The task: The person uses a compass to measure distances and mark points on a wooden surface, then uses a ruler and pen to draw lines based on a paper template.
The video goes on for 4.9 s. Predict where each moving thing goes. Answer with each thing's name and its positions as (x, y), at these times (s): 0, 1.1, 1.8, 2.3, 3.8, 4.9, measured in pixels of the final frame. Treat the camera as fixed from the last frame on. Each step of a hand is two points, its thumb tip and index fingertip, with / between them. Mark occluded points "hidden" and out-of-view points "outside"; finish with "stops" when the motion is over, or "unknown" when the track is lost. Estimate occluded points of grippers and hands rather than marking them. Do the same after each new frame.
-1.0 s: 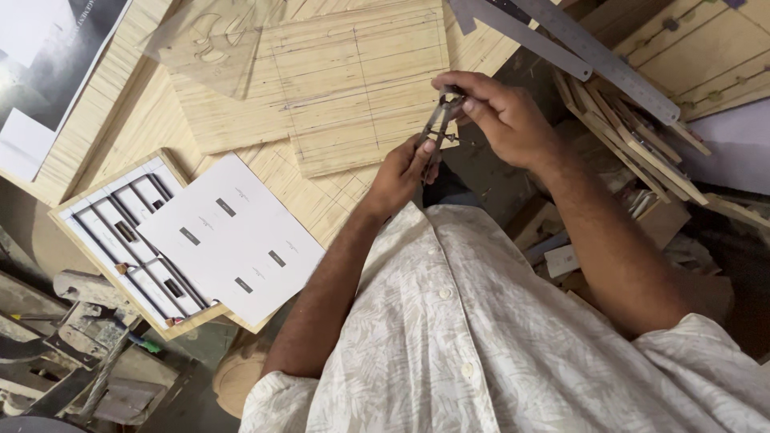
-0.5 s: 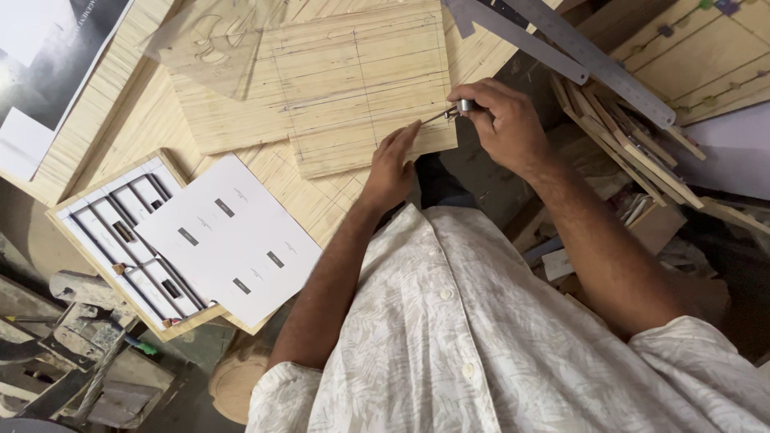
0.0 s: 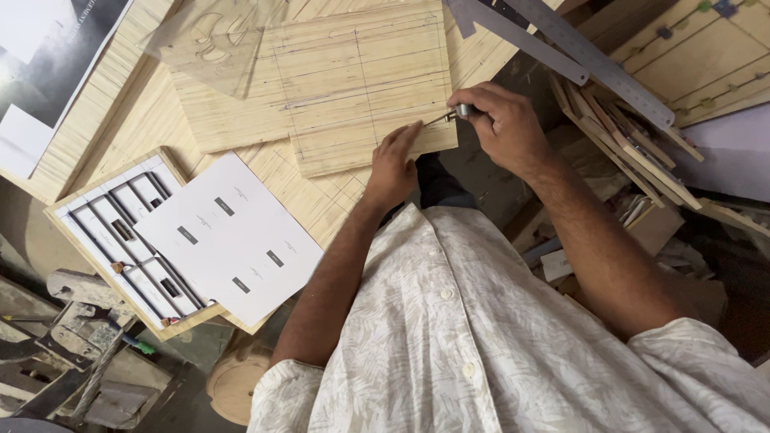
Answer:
metal divider compass: (450, 115) (419, 112) (445, 96) (450, 99) (454, 97) (420, 97)
left hand: (405, 165)/(418, 123) (271, 430)/(354, 373) outside/(335, 396) (251, 424)/(344, 361) (379, 187)/(368, 182) (373, 191)/(362, 185)
right hand: (468, 109)/(451, 101) (418, 116)/(459, 108) (457, 93)/(438, 58) (461, 91)/(446, 77) (468, 102)/(445, 70) (417, 96)/(459, 90)

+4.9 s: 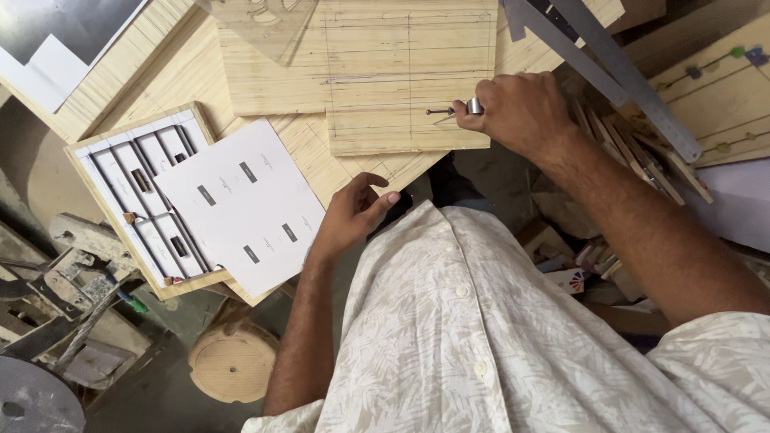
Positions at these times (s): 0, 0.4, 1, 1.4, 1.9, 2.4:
metal divider compass: (457, 111) (477, 136) (460, 191) (463, 198) (495, 121) (494, 120)
left hand: (397, 195)/(385, 188) (435, 185)/(420, 162) (455, 205)/(452, 201) (457, 213)/(455, 207) (444, 167)/(456, 121) (441, 171)/(460, 124)
right hand: (454, 109)/(497, 110) (485, 137)/(465, 114) (469, 205)/(467, 155) (474, 210)/(474, 162) (516, 124)/(505, 103) (513, 119)/(501, 103)

